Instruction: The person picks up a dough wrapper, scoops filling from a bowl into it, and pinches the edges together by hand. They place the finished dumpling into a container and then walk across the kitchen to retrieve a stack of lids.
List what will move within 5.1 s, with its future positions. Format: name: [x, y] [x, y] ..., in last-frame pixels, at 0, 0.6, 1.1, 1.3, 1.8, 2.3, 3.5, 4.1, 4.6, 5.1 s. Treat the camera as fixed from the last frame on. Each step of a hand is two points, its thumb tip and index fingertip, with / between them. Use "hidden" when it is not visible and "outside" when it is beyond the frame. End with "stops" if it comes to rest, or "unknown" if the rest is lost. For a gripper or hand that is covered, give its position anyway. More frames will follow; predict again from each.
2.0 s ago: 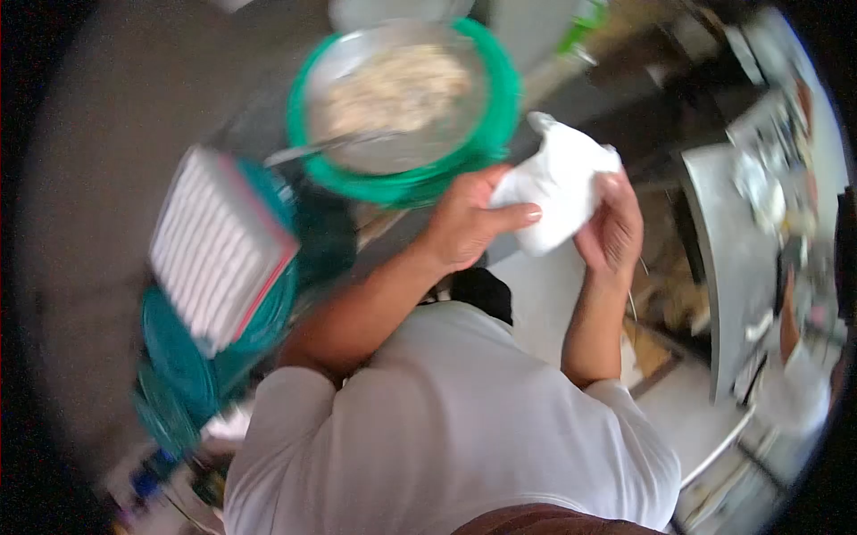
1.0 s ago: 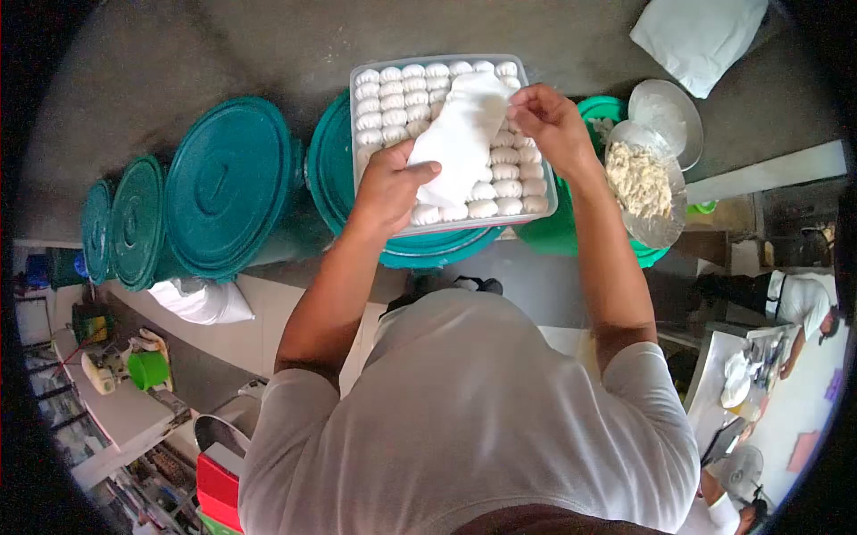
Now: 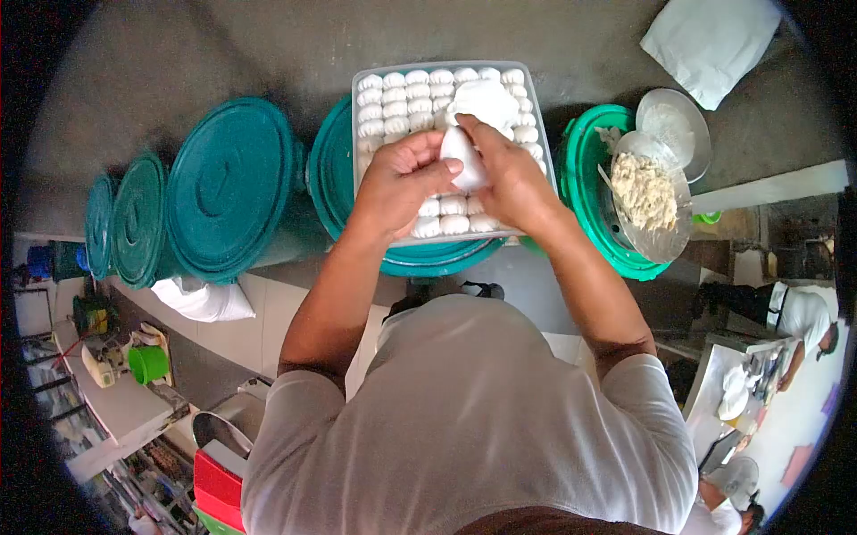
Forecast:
stack of white dough wrappers: [471, 127] [498, 137] [461, 187] [458, 191] [451, 195] [454, 179] [468, 133] stops
white dumpling wrapper: hidden hidden hidden hidden hidden hidden [685, 270] [666, 278] [657, 288] [649, 285]
metal spoon: [608, 183] [608, 183] [608, 183] [608, 183] [608, 183] [608, 183] [608, 183] [628, 211] [618, 194] [619, 206]
left hand: [450, 155]/[454, 133] [477, 142]/[488, 115] [471, 170]/[484, 149] [471, 174]/[482, 155] [464, 173]/[480, 155] [436, 176]/[461, 155] [708, 273]/[709, 262] [619, 206]/[621, 201] [620, 188]/[621, 188] [623, 191]/[621, 194]
right hand: [467, 176]/[462, 120] [535, 57]/[524, 54] [489, 153]/[503, 144] [490, 159]/[496, 148] [490, 159]/[491, 148] [523, 131]/[511, 122] [704, 293]/[668, 230] [681, 276]/[670, 266] [679, 286]/[665, 275] [670, 282]/[657, 272]

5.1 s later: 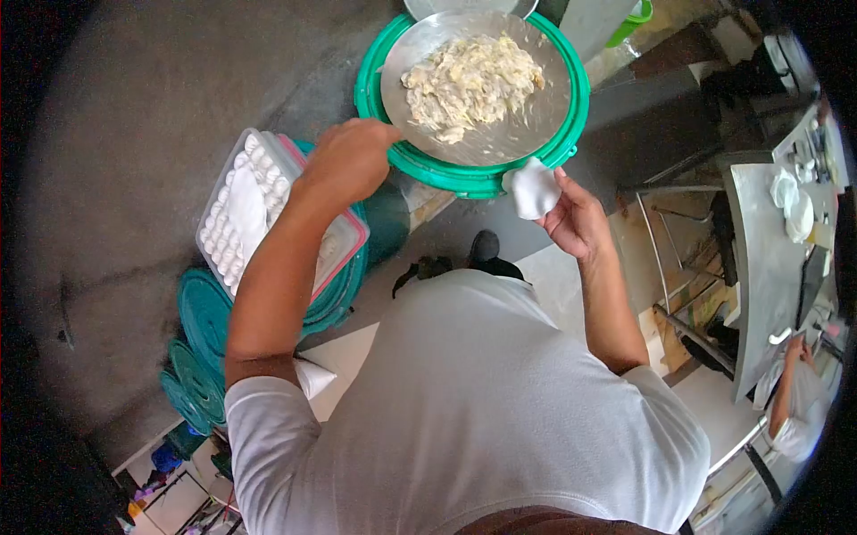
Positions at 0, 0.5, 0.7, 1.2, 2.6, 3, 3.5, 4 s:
white dumpling wrapper: [532, 189] [526, 176] [531, 176] [534, 178] [475, 167] [388, 232] [272, 350] [251, 382]
metal spoon: [418, 142] [497, 182] [446, 155] [508, 178] [408, 126] stops
left hand: [373, 148]/[393, 139] [445, 195]/[461, 181] [422, 167]/[436, 158] [451, 182]/[468, 169] [441, 161]/[450, 150] [400, 266]/[400, 209] [298, 362]/[271, 330] [272, 382]/[238, 362]
right hand: [561, 164]/[535, 164] [561, 153]/[533, 146] [564, 154]/[537, 148] [570, 154]/[541, 145] [482, 200]/[483, 152] [419, 270]/[415, 195] [306, 370]/[286, 325] [260, 389]/[250, 378]

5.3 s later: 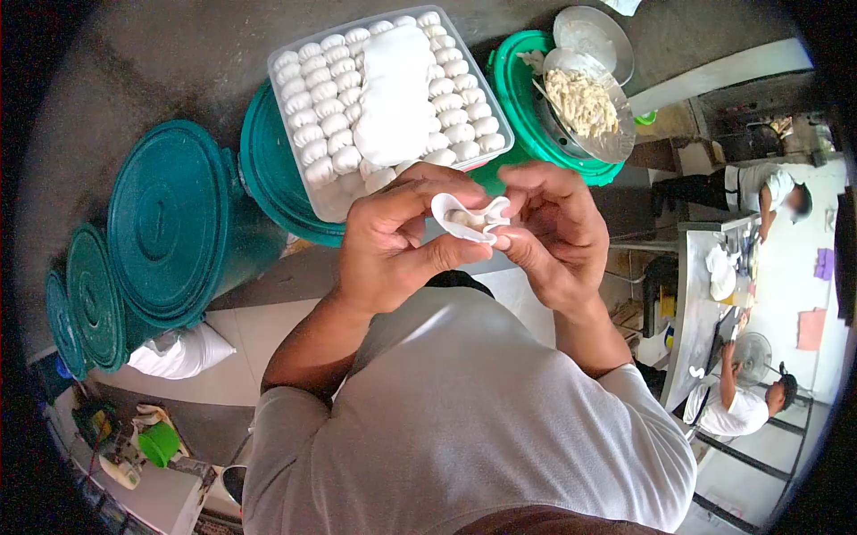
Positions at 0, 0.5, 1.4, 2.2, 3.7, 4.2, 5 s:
stack of white dough wrappers: [395, 96] [395, 96] [395, 96] [395, 96] [390, 74] [392, 82] [393, 75]
white dumpling wrapper: [470, 218] [468, 206] [467, 216] [419, 201] [293, 203] [291, 209] [322, 188]
left hand: [482, 246]/[474, 197] [477, 226]/[465, 183] [439, 205]/[437, 186] [421, 216]/[415, 177] [278, 218]/[260, 193] [278, 222]/[263, 200] [310, 207]/[296, 180]
right hand: [504, 225]/[510, 202] [486, 223]/[492, 203] [464, 215]/[468, 198] [429, 185]/[443, 202] [357, 162]/[332, 131] [380, 199]/[381, 185] [349, 156]/[316, 111]

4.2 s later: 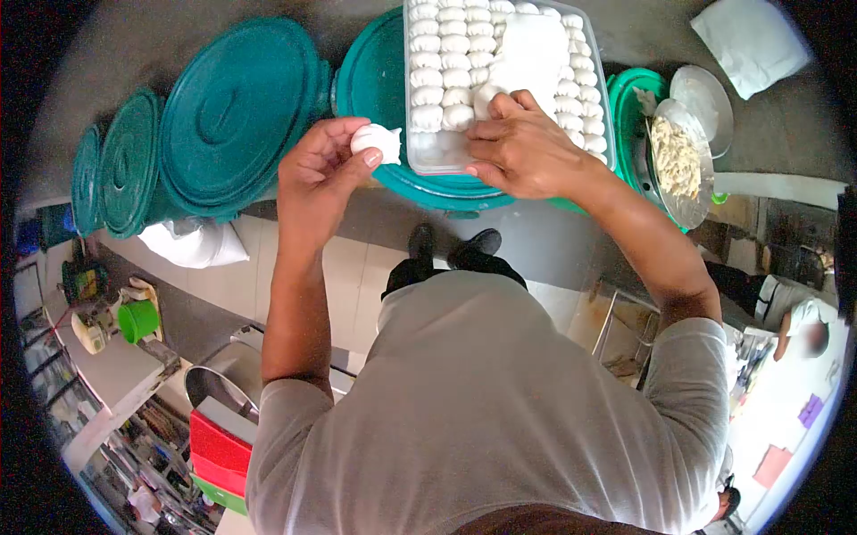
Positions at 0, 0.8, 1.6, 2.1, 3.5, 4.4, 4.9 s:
stack of white dough wrappers: [528, 64] [530, 59] [520, 84] [523, 79] [518, 85] [558, 85] [547, 92]
white dumpling wrapper: [376, 143] [416, 135] [451, 134] [451, 137] [439, 144] stops
left hand: [375, 149]/[368, 121] [416, 148]/[412, 115] [458, 145]/[467, 117] [465, 132]/[460, 98] [513, 40]/[503, 32] [564, 72]/[571, 53] [559, 85]/[568, 74]
right hand: [481, 170]/[485, 156] [463, 116]/[449, 58] [513, 89]/[520, 50] [570, 64]/[575, 53] [533, 31]/[509, 21] [598, 48]/[614, 40] [578, 61]/[593, 50]

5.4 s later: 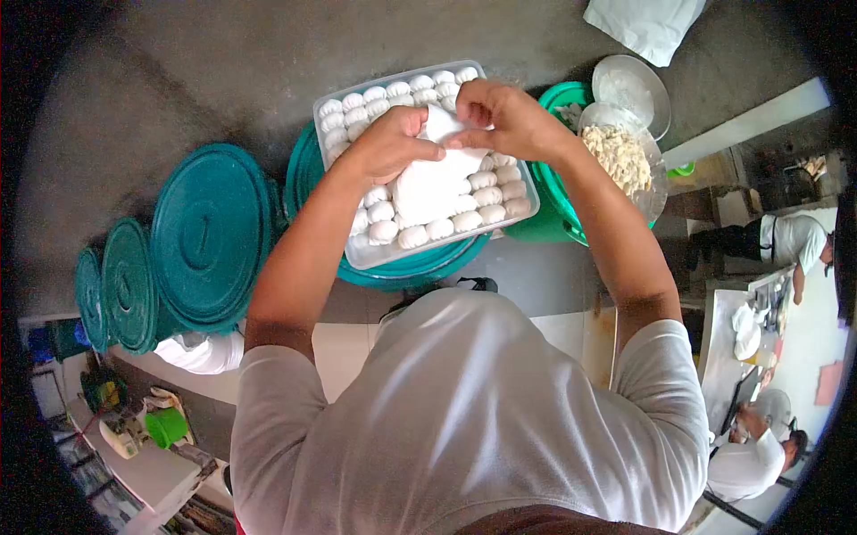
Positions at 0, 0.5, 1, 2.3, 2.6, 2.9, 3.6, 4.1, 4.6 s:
left hand: [443, 152]/[456, 131] [443, 153]/[453, 133] [437, 150]/[452, 130] [457, 102]/[461, 96] [453, 106]/[458, 98] [462, 108]/[466, 101] [453, 112]/[461, 102] [448, 106]/[454, 101] [448, 105]/[454, 100]
right hand: [458, 134]/[469, 115] [462, 126]/[463, 111] [459, 107]/[458, 102] [457, 109]/[474, 108] [465, 106]/[471, 106] [470, 111]/[471, 109] [476, 115]/[475, 109] [472, 115]/[472, 113] [480, 110]/[482, 105]

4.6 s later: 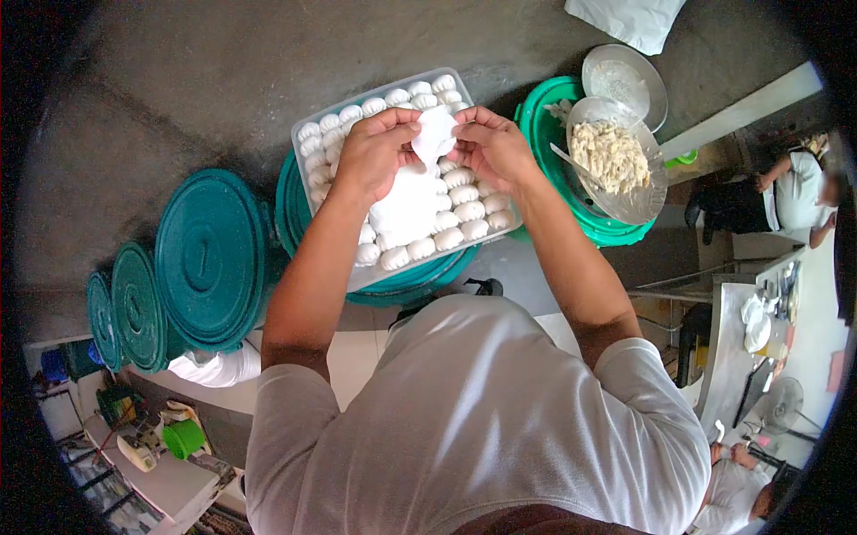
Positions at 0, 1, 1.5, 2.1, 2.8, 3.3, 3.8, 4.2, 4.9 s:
white dough wrapper: [433, 136] [434, 134] [428, 136] [398, 133] [393, 144] [409, 149] [418, 162] [419, 144] [440, 143]
left hand: [418, 122]/[425, 116] [435, 119]/[435, 113] [435, 115]/[432, 111] [370, 111]/[368, 104] [376, 138]/[368, 121] [392, 143]/[386, 130] [408, 135]/[406, 133] [409, 133]/[407, 122] [338, 113]/[337, 109]
right hand: [452, 124]/[455, 118] [455, 122]/[456, 119] [450, 121]/[446, 118] [424, 136]/[423, 120] [426, 131]/[423, 111] [437, 136]/[436, 113] [443, 146]/[442, 134] [449, 132]/[447, 131] [459, 130]/[456, 122]

